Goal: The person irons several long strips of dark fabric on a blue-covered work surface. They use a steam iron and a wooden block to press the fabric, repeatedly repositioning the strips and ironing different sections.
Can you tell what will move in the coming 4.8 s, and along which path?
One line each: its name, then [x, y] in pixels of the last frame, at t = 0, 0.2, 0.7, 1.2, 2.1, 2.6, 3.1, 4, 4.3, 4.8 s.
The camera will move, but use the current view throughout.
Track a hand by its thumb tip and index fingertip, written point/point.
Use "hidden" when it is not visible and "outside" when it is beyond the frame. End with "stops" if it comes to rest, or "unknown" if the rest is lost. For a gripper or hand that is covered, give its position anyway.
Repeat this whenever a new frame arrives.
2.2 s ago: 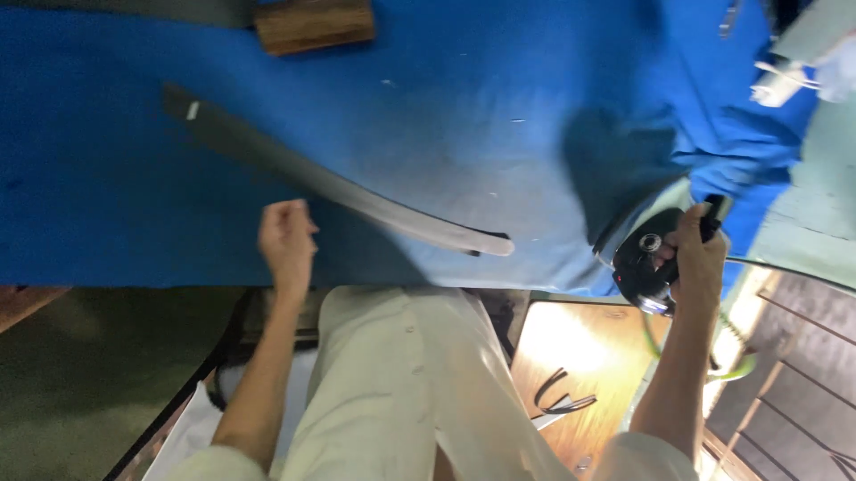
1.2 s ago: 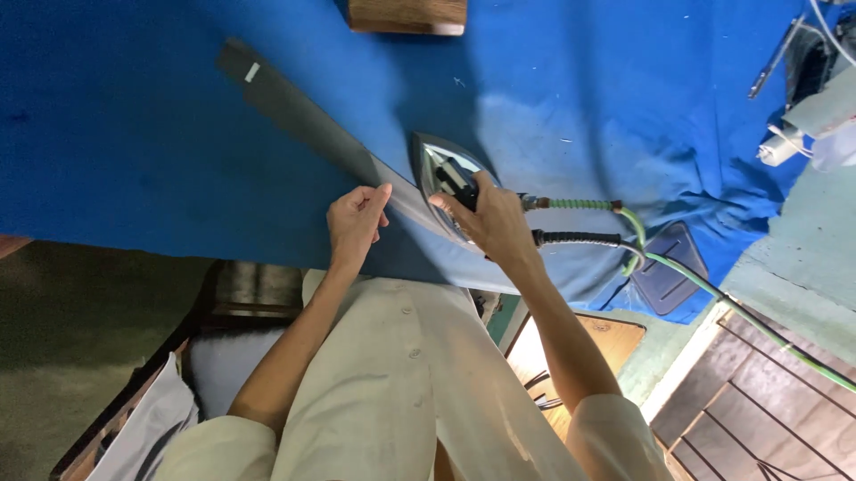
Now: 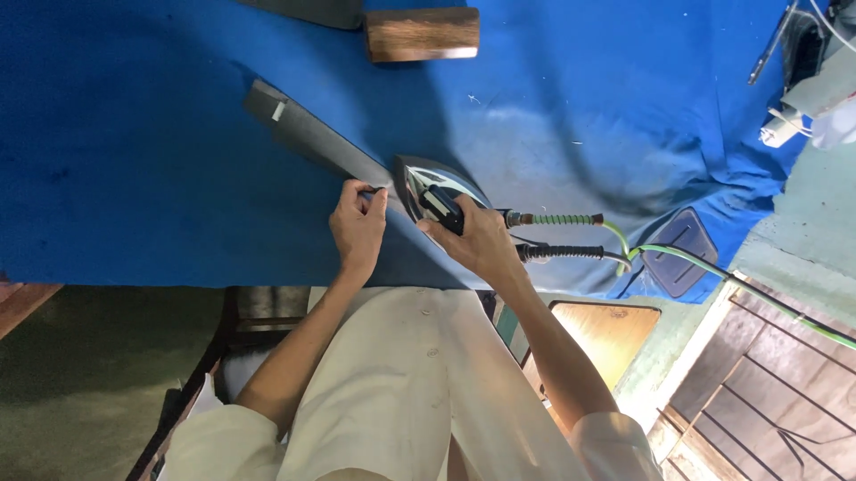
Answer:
steam iron with black handle: [445, 204] [442, 205] [433, 198] [421, 198] [410, 191] [403, 188] [391, 178] [367, 170] [359, 174] [350, 156]
long curved dark fabric strip with white label: [381, 180] [382, 188] [377, 185] [363, 171] [359, 168] [358, 168] [339, 153] [313, 137] [299, 128] [307, 130]
left hand: [382, 193]/[377, 193] [371, 184]/[366, 191] [357, 180]/[354, 180] [339, 163]/[341, 176] [332, 168]/[332, 167] [334, 157]/[333, 175] [320, 157]/[320, 160] [298, 139]/[293, 138] [291, 123]/[293, 137] [281, 129]/[288, 128]
right hand: [418, 229]/[453, 218] [418, 229]/[451, 218] [400, 222]/[438, 218] [392, 220]/[429, 221] [377, 202]/[416, 212] [375, 201]/[415, 214] [356, 201]/[397, 204] [324, 200]/[370, 197] [321, 203]/[367, 200] [314, 175]/[359, 189]

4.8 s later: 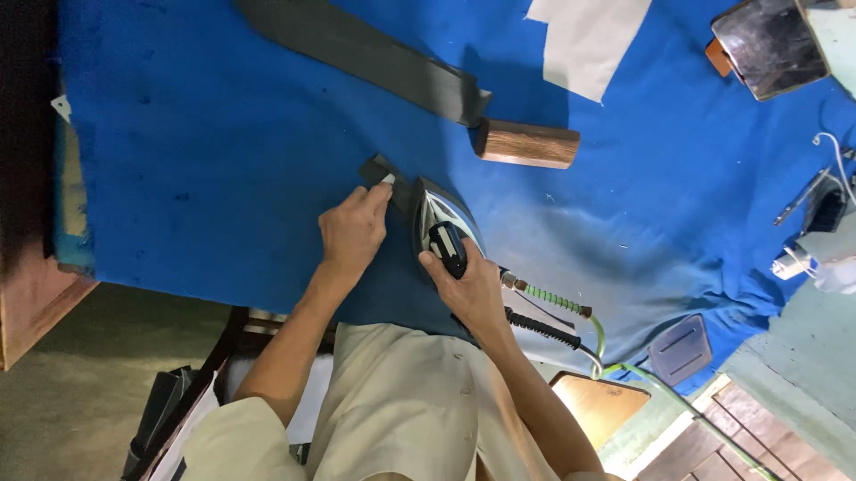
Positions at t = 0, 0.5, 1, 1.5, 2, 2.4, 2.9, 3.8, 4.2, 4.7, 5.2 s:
steam iron with black handle: [448, 238] [437, 241] [441, 241] [450, 237] [454, 239] [453, 240] [434, 232] [443, 241] [447, 253] [442, 263] [486, 324]
long curved dark fabric strip with white label: [403, 195] [388, 186] [393, 188] [407, 203] [414, 211] [410, 209] [391, 192] [455, 257] stops
wooden pressing block: [527, 144] [527, 144] [527, 144] [527, 144] [527, 144] [527, 144] [527, 144] [527, 144] [523, 140] [424, 166] [400, 202]
left hand: [384, 193]/[389, 193] [368, 185]/[368, 197] [386, 192]/[380, 205] [385, 192]/[379, 200] [404, 202]/[400, 214] [387, 202]/[388, 200] [374, 193]/[376, 188] [520, 158]/[541, 125] [513, 168]/[567, 134] [415, 186]/[467, 165] [382, 209]/[438, 221]
right hand: [417, 251]/[445, 265] [399, 263]/[432, 267] [403, 259]/[435, 265] [432, 240]/[449, 263] [438, 245]/[456, 269] [438, 248]/[456, 270] [396, 253]/[431, 256] [391, 246]/[416, 254] [395, 255]/[414, 260] [398, 274]/[414, 275] [451, 342]/[463, 324]

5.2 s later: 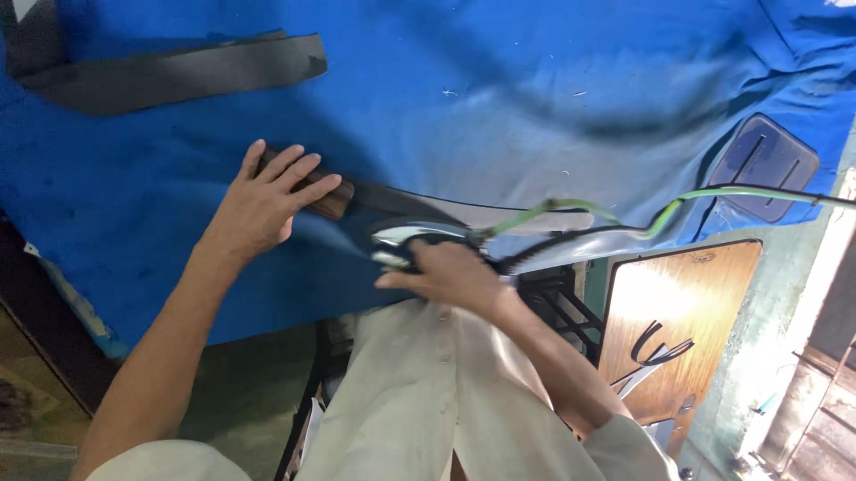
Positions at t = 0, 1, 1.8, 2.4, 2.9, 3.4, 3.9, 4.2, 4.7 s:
steam iron with black handle: [425, 251] [455, 254] [494, 230] [624, 245] [698, 214] [723, 205] [690, 199] [672, 195] [654, 214]
long curved dark fabric strip with white label: [401, 203] [401, 203] [401, 203] [401, 203] [401, 203] [420, 207] [409, 203] [414, 203] [440, 204]
wooden pressing block: [302, 182] [363, 193] [381, 198] [462, 220] [493, 229] [420, 108] stops
left hand: [292, 197]/[339, 180] [375, 212]/[389, 178] [412, 210]/[396, 172] [491, 233]/[496, 200] [519, 246]/[533, 215] [563, 234]/[562, 208] [541, 217]/[533, 196] [562, 202]/[542, 203] [546, 194]/[542, 210]
right hand: [375, 285]/[416, 263] [412, 285]/[443, 263] [460, 262]/[491, 245] [608, 249]/[620, 258] [702, 183]/[703, 219] [731, 171]/[725, 206] [687, 183]/[700, 209] [654, 192]/[675, 203] [640, 259]/[655, 235]

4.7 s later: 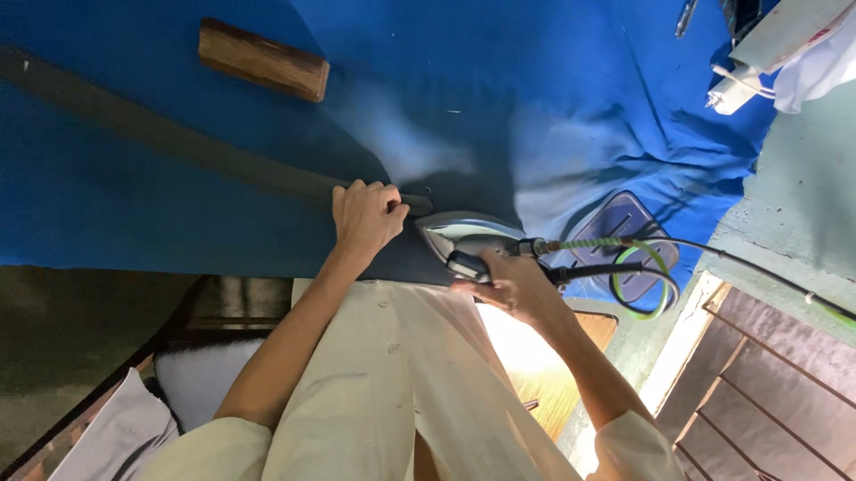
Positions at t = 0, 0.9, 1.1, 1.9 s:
steam iron with black handle: [479, 249] [446, 239] [437, 238] [612, 268]
long curved dark fabric strip with white label: [211, 154] [263, 157] stops
wooden pressing block: [263, 60] [263, 60] [276, 61] [393, 183]
left hand: [400, 203]/[390, 217] [290, 99]/[296, 33] [314, 99]/[319, 38] [405, 202]/[443, 172]
right hand: [451, 290]/[476, 270] [416, 274]/[415, 254] [396, 267]/[432, 264] [649, 241]/[628, 271]

